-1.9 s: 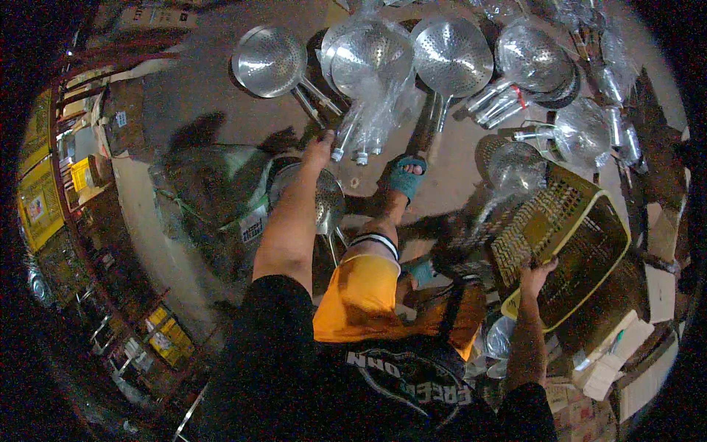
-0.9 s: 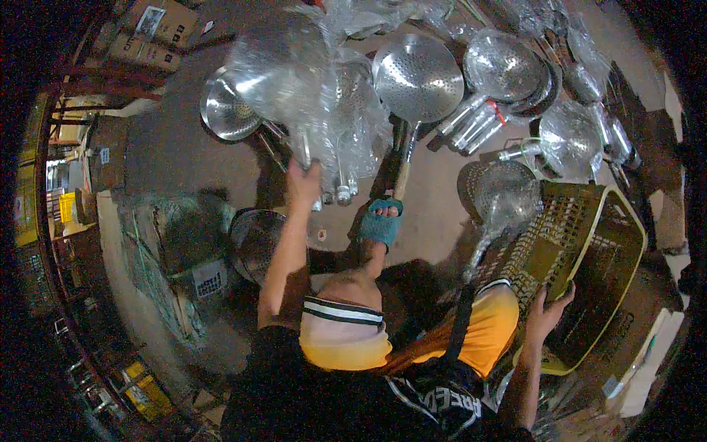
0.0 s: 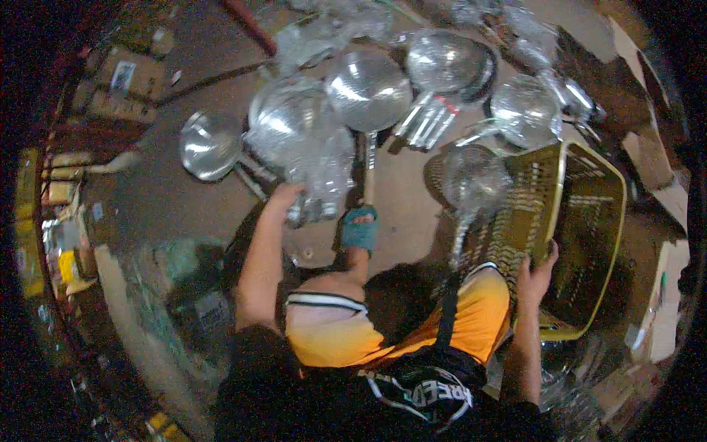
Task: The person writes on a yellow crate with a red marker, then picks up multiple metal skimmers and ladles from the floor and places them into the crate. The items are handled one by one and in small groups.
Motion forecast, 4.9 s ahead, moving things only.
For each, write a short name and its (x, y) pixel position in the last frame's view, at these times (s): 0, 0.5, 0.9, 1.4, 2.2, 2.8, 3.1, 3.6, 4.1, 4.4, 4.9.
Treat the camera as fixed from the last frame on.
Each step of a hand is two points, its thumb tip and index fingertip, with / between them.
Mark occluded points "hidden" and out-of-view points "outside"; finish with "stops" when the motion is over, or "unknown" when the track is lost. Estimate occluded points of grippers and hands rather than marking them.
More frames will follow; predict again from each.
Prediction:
yellow plastic crate: (558, 238) (557, 239) (559, 236) (613, 261) (613, 261) (558, 282) (543, 265) stops
plastic-wrapped metal skimmer: (294, 133) (303, 137) (283, 134) (481, 155) (563, 261) (565, 219) (556, 206) (560, 201) (557, 199) (569, 182) (573, 192)
left hand: (306, 188)/(304, 188) (334, 179)/(312, 173) (308, 178)/(306, 177) (430, 236)/(410, 200) (548, 271)/(539, 269) (558, 193)/(547, 183) (488, 184)/(486, 166) (374, 187)/(367, 173) (374, 178)/(366, 161) (342, 153)/(339, 136) (302, 198)/(315, 163)
right hand: (531, 256)/(554, 240) (530, 256)/(553, 240) (530, 254)/(552, 241) (511, 253)/(547, 204) (518, 328)/(552, 303) (559, 227)/(574, 224) (561, 195)/(574, 202) (565, 194)/(575, 191) (556, 192)/(567, 193) (557, 191)/(566, 191) (568, 200)/(579, 193)

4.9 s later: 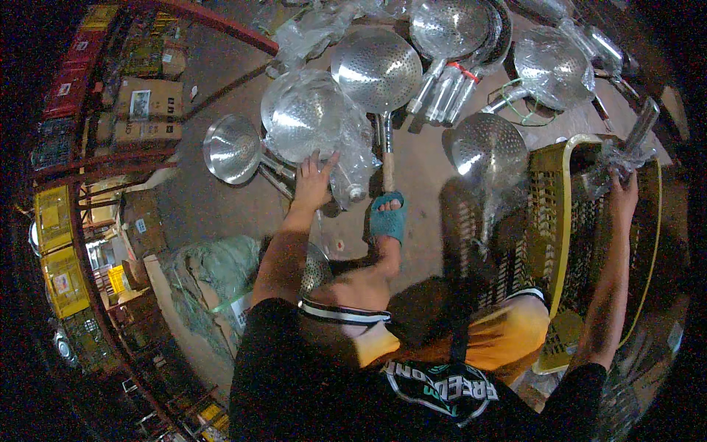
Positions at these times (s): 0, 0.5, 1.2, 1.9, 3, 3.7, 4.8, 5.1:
plastic-wrapped metal skimmer: (616, 160) (615, 162) (617, 152) (613, 159) (587, 188) (588, 181) (603, 180) (606, 181)
plastic-wrapped metal skimmer: (309, 124) (313, 120) (324, 58) (306, 78) (624, 172) (606, 157) (588, 185) (591, 189)
left hand: (325, 191)/(332, 154) (335, 168)/(344, 154) (233, 101)/(238, 93) (280, 102)/(284, 95) (601, 188)/(601, 179) (621, 137)/(660, 119) (556, 142)/(576, 145) (556, 161)/(579, 161)
right hand: (613, 170)/(624, 161) (615, 171)/(627, 166) (609, 165)/(618, 159) (620, 170)/(623, 156) (622, 221)/(606, 214) (572, 194)/(595, 192) (550, 196)/(586, 199) (565, 196)/(593, 196)

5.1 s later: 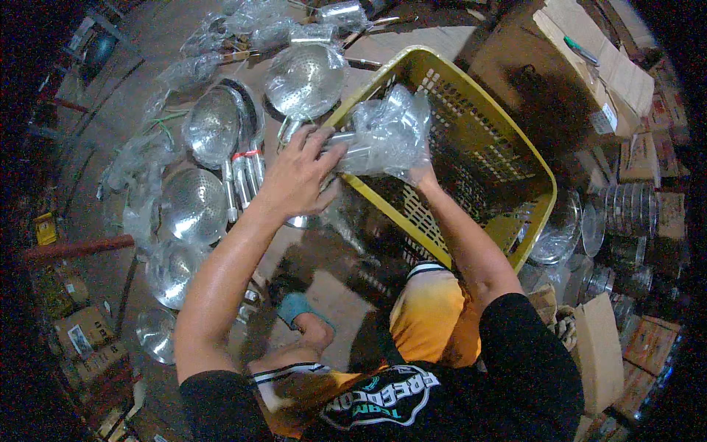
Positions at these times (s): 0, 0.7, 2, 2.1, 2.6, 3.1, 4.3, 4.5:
plastic-wrapped metal skimmer: (381, 130) (397, 120) (392, 129) (395, 127) (375, 128) (386, 127) (380, 121) (379, 118)
plastic-wrapped metal skimmer: (384, 146) (388, 137) (385, 145) (390, 143) (373, 147) (394, 149) (383, 136) (382, 131)
plastic-wrapped metal skimmer: (177, 274) (177, 274) (190, 278) (180, 285) (112, 194) (436, 182) (389, 148) (385, 145)
left hand: (322, 169)/(338, 148) (220, 320)/(214, 310) (241, 299)/(232, 316) (240, 310)/(228, 326) (214, 359)/(191, 318) (359, 275)/(350, 244) (324, 166)/(335, 140) (333, 170)/(341, 137)
right hand: (394, 161)/(421, 133) (432, 133)/(431, 122) (428, 139)/(427, 130) (427, 141)/(429, 131) (410, 141)/(411, 129) (464, 142)/(435, 137) (422, 135)/(436, 142) (425, 129)/(431, 135)

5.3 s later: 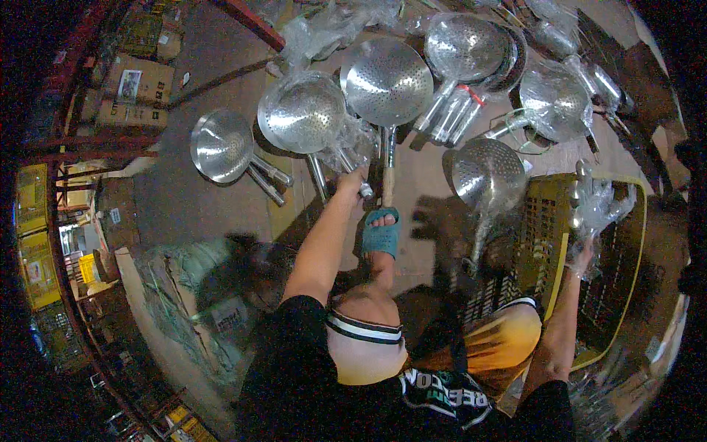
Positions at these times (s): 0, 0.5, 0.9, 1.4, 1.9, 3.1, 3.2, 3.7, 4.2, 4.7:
plastic-wrapped metal skimmer: (597, 210) (594, 204) (606, 213) (620, 226) (610, 212) (635, 229) (635, 228) (637, 222) (626, 214) (625, 213)
plastic-wrapped metal skimmer: (594, 221) (592, 212) (601, 222) (612, 234) (608, 228) (627, 238) (630, 237) (633, 234) (628, 230) (622, 228)
plastic-wrapped metal skimmer: (593, 230) (592, 221) (601, 231) (612, 244) (602, 238) (606, 239) (607, 237) (609, 237) (617, 243) (641, 241)
plastic-wrapped metal skimmer: (312, 122) (309, 95) (629, 223) (629, 306) (611, 261) (593, 248) (596, 246) stops
left hand: (362, 166)/(356, 172) (335, 184)/(325, 174) (476, 284)/(488, 227) (568, 281)/(557, 258) (574, 233)/(565, 214) (581, 176)/(586, 169) (593, 188)/(592, 173) (647, 185)/(644, 166) (562, 215)/(582, 214) (656, 205)/(667, 192)
right hand: (588, 235)/(583, 229) (579, 227)/(573, 230) (581, 223)/(579, 228) (582, 256)/(570, 237) (586, 245)/(577, 225) (577, 226)/(593, 229) (575, 227)/(594, 229) (572, 229)/(587, 236) (569, 224)/(588, 231) (566, 224)/(587, 231)

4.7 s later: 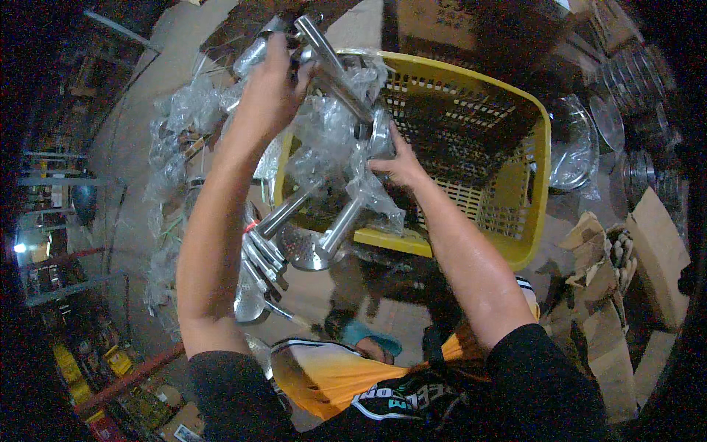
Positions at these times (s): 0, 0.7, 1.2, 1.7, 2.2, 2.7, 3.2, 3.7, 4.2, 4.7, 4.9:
plastic-wrapped metal skimmer: (342, 99) (343, 118) (333, 123) (338, 112) (347, 98) (331, 110) (325, 123) (323, 119) (332, 110) (339, 117) (345, 112)
plastic-wrapped metal skimmer: (324, 158) (326, 164) (308, 179) (321, 167) (317, 150) (286, 161) (301, 158) (310, 157) (296, 162) (286, 185) (293, 179)
plastic-wrapped metal skimmer: (351, 105) (350, 123) (348, 118) (350, 105) (358, 92) (345, 107) (342, 122) (345, 122) (348, 106) (352, 108) (357, 104)
plastic-wrapped metal skimmer: (365, 171) (354, 168) (338, 175) (344, 168) (343, 150) (311, 168) (326, 168) (341, 166) (315, 172) (304, 187) (308, 178)
bare steel skimmer: (247, 359) (247, 359) (247, 359) (247, 359) (257, 351) (250, 359) (217, 216) (380, 148) (361, 156) (360, 143) (358, 139)
left hand: (310, 66)/(289, 45) (309, 102)/(294, 76) (292, 382)/(275, 379) (326, 369)/(315, 366) (317, 330)/(323, 337) (295, 359)/(300, 360) (270, 390)/(240, 364) (315, 281)/(301, 254) (301, 252)/(290, 226) (350, 294)/(327, 269) (277, 314)/(261, 299)
right hand: (368, 167)/(391, 123) (357, 165)/(389, 118) (364, 151)/(388, 112) (369, 132)/(388, 98) (383, 117)/(389, 97) (361, 146)/(375, 107) (371, 131)/(375, 121) (422, 116)/(392, 124) (395, 117)/(374, 128) (373, 114)/(365, 123) (374, 114)/(370, 119)

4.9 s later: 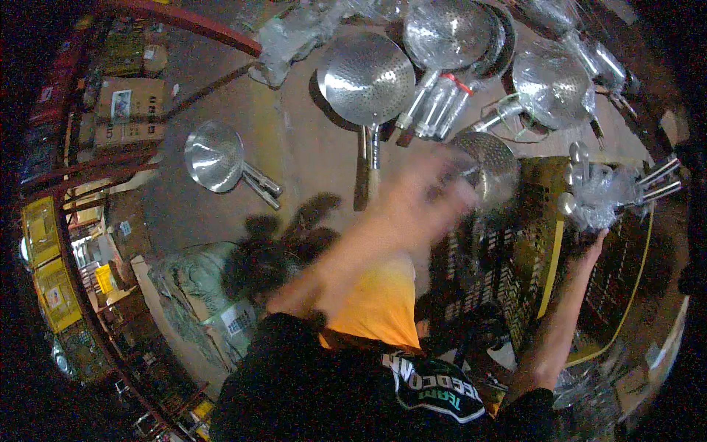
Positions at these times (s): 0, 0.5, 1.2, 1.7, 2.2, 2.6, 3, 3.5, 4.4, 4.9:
plastic-wrapped metal skimmer: (602, 191) (612, 191) (633, 199) (609, 192) (584, 162) hidden hidden hidden (601, 174) (613, 177)
plastic-wrapped metal skimmer: (593, 193) (600, 193) (599, 196) (597, 198) (601, 189) hidden hidden hidden (613, 191) hidden
plastic-wrapped metal skimmer: (608, 201) (619, 199) (617, 200) (615, 201) (588, 178) hidden hidden hidden (605, 189) hidden
plastic-wrapped metal skimmer: (592, 207) (597, 205) (595, 208) (593, 210) (593, 204) hidden hidden hidden (606, 204) hidden
bare steel skimmer: (591, 215) (600, 215) (596, 217) (593, 219) (559, 197) (527, 174) (519, 180) (538, 191) (580, 204) hidden
bare steel skimmer: hidden hidden (291, 287) (258, 188) hidden (606, 220) (600, 212) (594, 214) (610, 204) (612, 206)
left hand: (458, 202)/(456, 165) (340, 189)/(330, 189) (335, 325)/(325, 322) (274, 272)/(256, 258) (481, 51)/outside (657, 237)/(660, 237) (640, 217)/(638, 210) (639, 207)/(646, 207) (326, 242)/(323, 227) (339, 309)/(318, 306)
right hand: (606, 224)/(594, 210) (606, 224)/(593, 213) (611, 222)/(599, 214) (604, 226)/(595, 213) (592, 214)/(584, 213) (600, 253)/(587, 222) (591, 236)/(579, 208) (596, 220)/(583, 215) (595, 217)/(598, 218) (597, 222)/(594, 215)

